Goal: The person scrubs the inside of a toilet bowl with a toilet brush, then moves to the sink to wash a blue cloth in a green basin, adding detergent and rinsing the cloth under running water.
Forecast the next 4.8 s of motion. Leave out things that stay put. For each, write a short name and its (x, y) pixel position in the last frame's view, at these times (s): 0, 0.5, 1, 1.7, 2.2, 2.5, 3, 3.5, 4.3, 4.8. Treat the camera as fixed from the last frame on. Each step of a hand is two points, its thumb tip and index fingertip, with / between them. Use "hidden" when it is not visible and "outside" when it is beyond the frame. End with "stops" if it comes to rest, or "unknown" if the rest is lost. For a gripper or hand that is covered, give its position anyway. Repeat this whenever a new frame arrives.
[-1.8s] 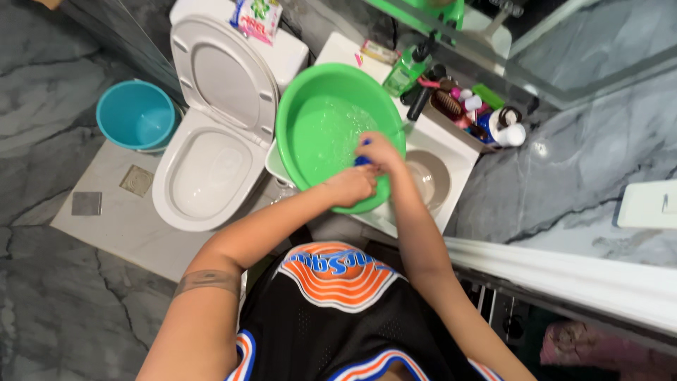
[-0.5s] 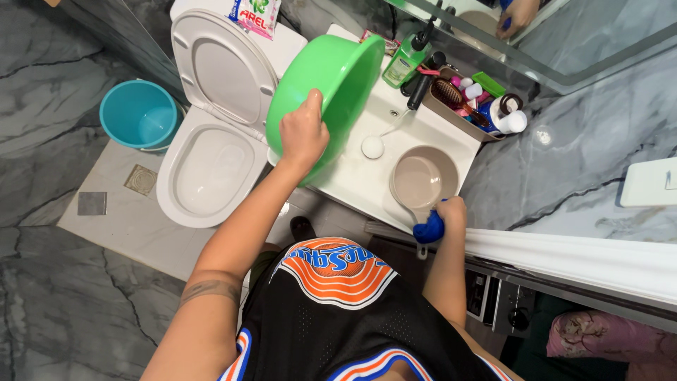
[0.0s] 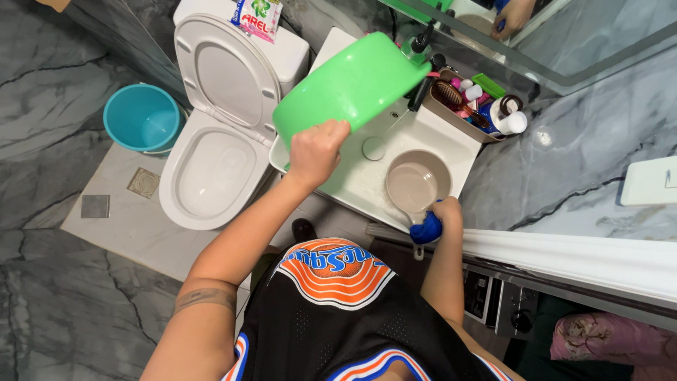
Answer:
green plastic basin: (351, 93) (327, 97) (345, 135) (342, 128) (347, 141) stops
blue cloth: (425, 229) (426, 231) (428, 231) (416, 180) stops
Ariel detergent sachet: (257, 17) (257, 17) (257, 17) (257, 17) (257, 17) (251, 13) outside (301, 103) (338, 114) (312, 111)
left hand: (332, 135)/(339, 132) (291, 123)/(287, 103) (298, 156)/(286, 147) (310, 142)/(284, 114) (291, 119)/(276, 93) (264, 122)/(258, 102) (236, 65)/(239, 59) (288, 106)/(286, 97) (321, 127)/(323, 104) (299, 113)/(306, 104)
right hand: (429, 207)/(433, 209) (427, 209)/(429, 211) (429, 206)/(433, 205) (395, 128)/(400, 122) (262, 17)/(261, 14) (248, 2)/outside outside (340, 89)/(342, 73) (346, 119)/(346, 117) (325, 95)/(328, 89)

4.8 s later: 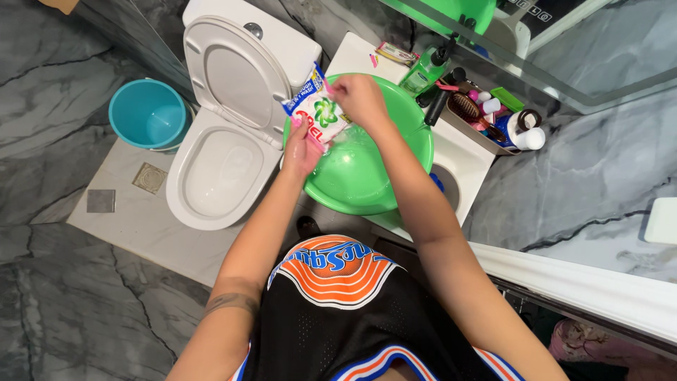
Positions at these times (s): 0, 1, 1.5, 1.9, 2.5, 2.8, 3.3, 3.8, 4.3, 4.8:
Ariel detergent sachet: (317, 111) (311, 77) (312, 74) (357, 84) (374, 43) (387, 42) (401, 37) (398, 44) (395, 51) (395, 51)
left hand: (304, 115)/(311, 106) (298, 86)/(304, 76) (302, 87)/(306, 75) (346, 95)/(349, 85) (371, 43)/(364, 40) (376, 30)/(371, 32) (399, 32)/(396, 23) (417, 33)/(415, 27) (373, 107)/(374, 93) (317, 159)/(308, 133)
right hand: (331, 97)/(335, 91) (459, 93)/(466, 88) (448, 97)/(451, 99) (374, 87)/(383, 72) (387, 32)/(389, 23) (387, 65)/(391, 53) (423, 58)/(453, 37) (417, 66)/(442, 37) (447, 82)/(455, 70) (448, 130)/(462, 120)

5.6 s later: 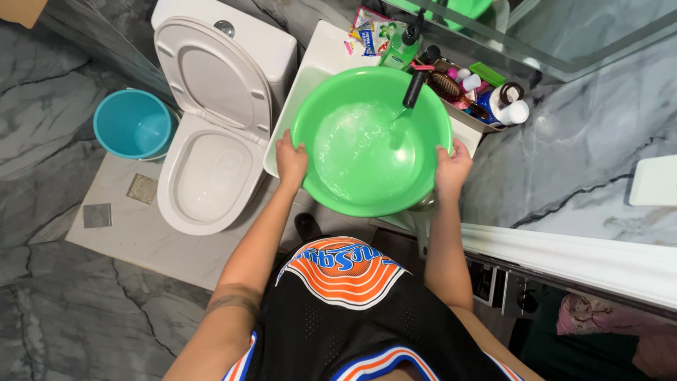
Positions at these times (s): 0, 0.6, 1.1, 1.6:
green plastic basin: (371, 141) (351, 135) (342, 131) (341, 136)
left hand: (304, 146)/(289, 129) (284, 136)/(268, 117) (277, 135)/(260, 116) (279, 149)/(255, 126)
right hand: (442, 147)/(450, 137) (420, 148)/(424, 142) (407, 144)/(416, 137) (322, 130)/(327, 109)

